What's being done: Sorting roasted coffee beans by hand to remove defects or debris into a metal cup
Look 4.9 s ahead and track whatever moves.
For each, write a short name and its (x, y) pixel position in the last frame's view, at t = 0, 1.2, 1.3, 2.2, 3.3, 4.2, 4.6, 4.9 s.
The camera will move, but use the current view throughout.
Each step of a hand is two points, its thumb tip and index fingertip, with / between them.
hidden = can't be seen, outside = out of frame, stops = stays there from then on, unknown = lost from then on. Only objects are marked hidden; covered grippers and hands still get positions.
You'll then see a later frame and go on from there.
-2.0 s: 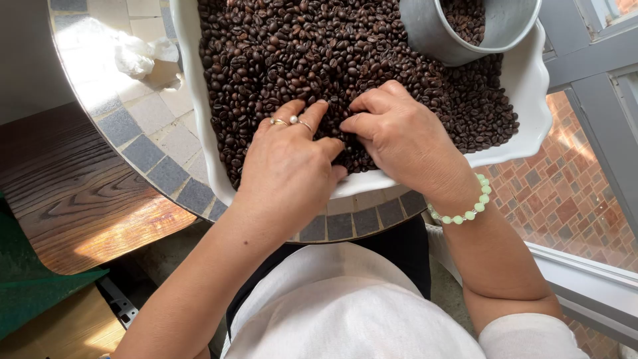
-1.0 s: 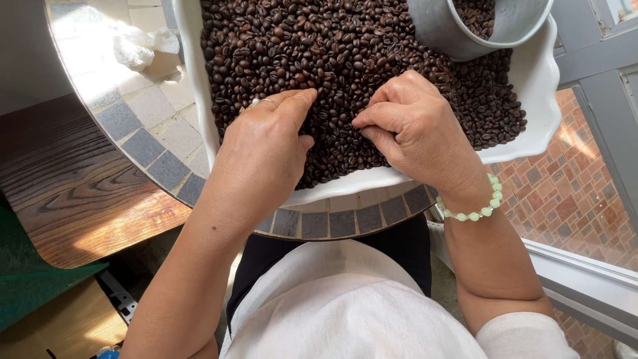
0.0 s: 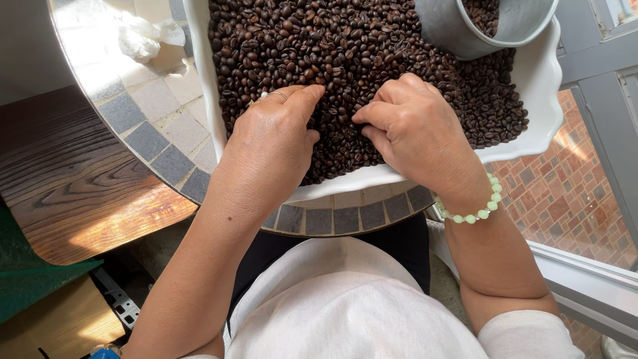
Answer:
pile of roasted coffee beans: (347, 76) (346, 77) (346, 77) (348, 78) (347, 63) stops
left hand: (304, 137)/(318, 90) (319, 139)/(317, 103) (319, 138)/(318, 99) (302, 126)/(316, 98) (293, 123)/(314, 80) (296, 122)/(313, 81) (292, 123)/(313, 82) (290, 125)/(313, 88)
right hand: (363, 125)/(358, 120) (357, 122)/(356, 122) (367, 116)/(365, 117) (367, 123)/(354, 124) (367, 121)/(342, 110) (363, 132)/(356, 88) (371, 119)/(356, 103) (352, 123)/(347, 112)

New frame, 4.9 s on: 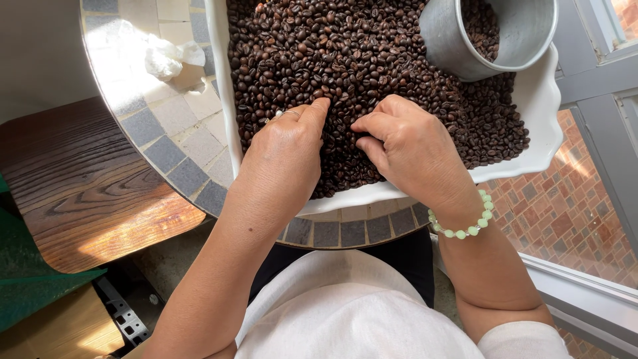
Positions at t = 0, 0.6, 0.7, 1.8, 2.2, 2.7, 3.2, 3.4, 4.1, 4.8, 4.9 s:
left hand: (302, 141)/(325, 107) (303, 141)/(324, 103) (304, 142)/(324, 104) (317, 146)/(321, 96) (319, 148)/(320, 90) (319, 148)/(322, 91) (319, 147)/(320, 92) (319, 147)/(321, 92) (316, 147)/(321, 89) (314, 139)/(320, 89) (335, 139)/(319, 86)
right hand: (360, 139)/(356, 129) (443, 86)/(424, 83) (470, 65)/(449, 61) (411, 112)/(403, 79) (372, 140)/(349, 86) (396, 144)/(379, 126) (423, 114)/(422, 68) (414, 118)/(413, 74) (398, 132)/(377, 79) (381, 143)/(372, 110) (377, 144)/(365, 116)

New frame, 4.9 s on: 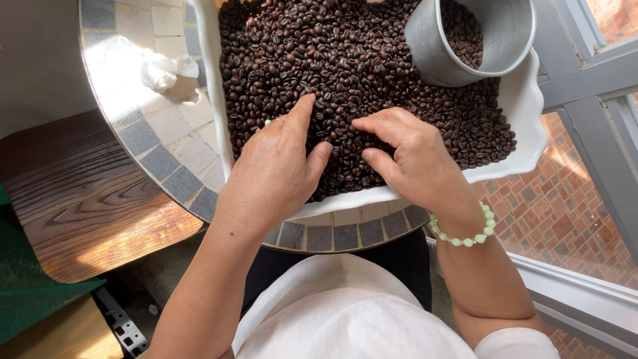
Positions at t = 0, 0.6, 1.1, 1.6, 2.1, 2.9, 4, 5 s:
left hand: (325, 146)/(308, 96) (336, 162)/(332, 115) (318, 158)/(315, 134) (318, 155)/(315, 139) (320, 153)/(318, 127) (318, 151)/(314, 135) (321, 152)/(323, 143) (303, 141)/(305, 153)
right hand: (366, 150)/(354, 123) (371, 150)/(356, 134) (376, 140)/(364, 125) (369, 140)/(357, 130) (366, 116)/(353, 104) (348, 101)/(343, 88) (365, 100)/(355, 99) (393, 112)/(381, 98)

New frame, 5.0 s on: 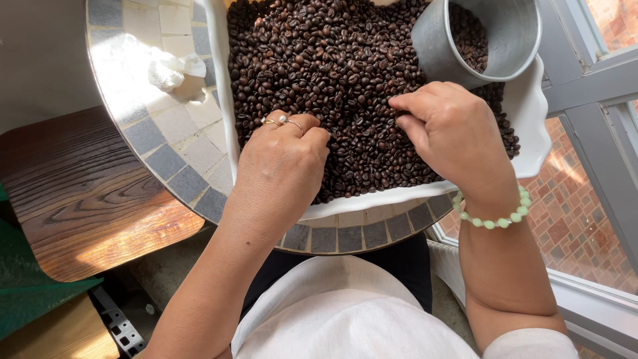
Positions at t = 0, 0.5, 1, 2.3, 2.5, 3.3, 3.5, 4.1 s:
left hand: (312, 143)/(314, 156) (342, 155)/(328, 159) (358, 181)/(359, 184) (336, 162)/(333, 134) (331, 160)/(334, 119) (323, 153)/(329, 122) (325, 152)/(329, 120) (326, 154)/(329, 127)
right hand: (402, 116)/(391, 102) (364, 160)/(353, 152) (382, 172)/(368, 171) (376, 120)/(356, 102) (392, 95)/(361, 75) (371, 216)/(358, 200) (362, 216)/(357, 195) (369, 116)/(364, 108)

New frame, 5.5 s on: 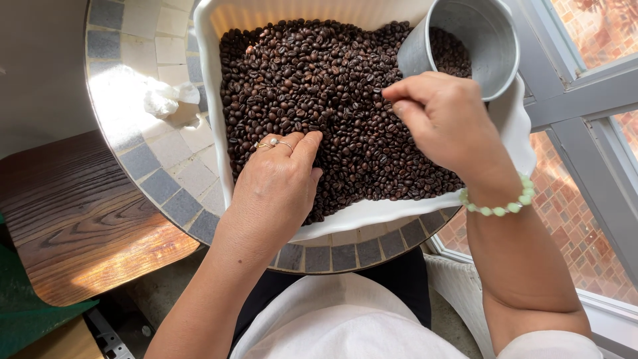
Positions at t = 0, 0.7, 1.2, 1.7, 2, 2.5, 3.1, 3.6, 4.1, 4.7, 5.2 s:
left hand: (315, 173)/(318, 140) (309, 169)/(314, 127) (307, 168)/(313, 126) (308, 166)/(314, 126) (305, 164)/(313, 125) (307, 168)/(315, 128) (359, 176)/(370, 153) (332, 173)/(338, 155) (325, 170)/(336, 157) (337, 174)/(331, 131) (335, 175)/(325, 133)
right hand: (398, 101)/(384, 94) (386, 151)/(370, 132) (427, 156)/(420, 111) (418, 163)/(401, 115) (399, 156)/(366, 118) (395, 154)/(384, 128) (390, 145)/(381, 136) (391, 145)/(383, 136) (357, 97)/(343, 85) (348, 106)/(334, 94) (355, 111)/(347, 105)

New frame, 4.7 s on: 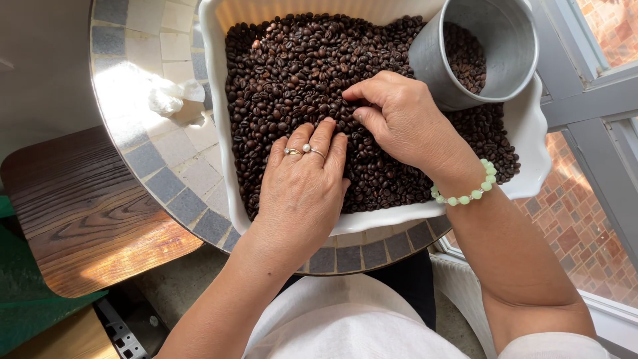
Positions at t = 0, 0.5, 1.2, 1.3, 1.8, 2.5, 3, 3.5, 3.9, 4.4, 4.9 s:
left hand: (346, 178)/(341, 134) (344, 179)/(334, 136) (340, 167)/(344, 142) (338, 163)/(342, 145) (347, 170)/(351, 159) (314, 164)/(279, 104) (314, 162)/(279, 102) (313, 163)/(284, 104) (313, 165)/(288, 110) (322, 167)/(296, 109) (318, 170)/(298, 110)
right hand: (359, 109)/(345, 96) (366, 113)/(358, 107) (353, 109)/(343, 97) (342, 119)/(329, 102) (346, 124)/(328, 117) (380, 104)/(370, 94) (332, 118)/(318, 103) (330, 117)/(326, 118) (363, 116)/(349, 107) (447, 159)/(442, 117) (442, 150)/(435, 114)

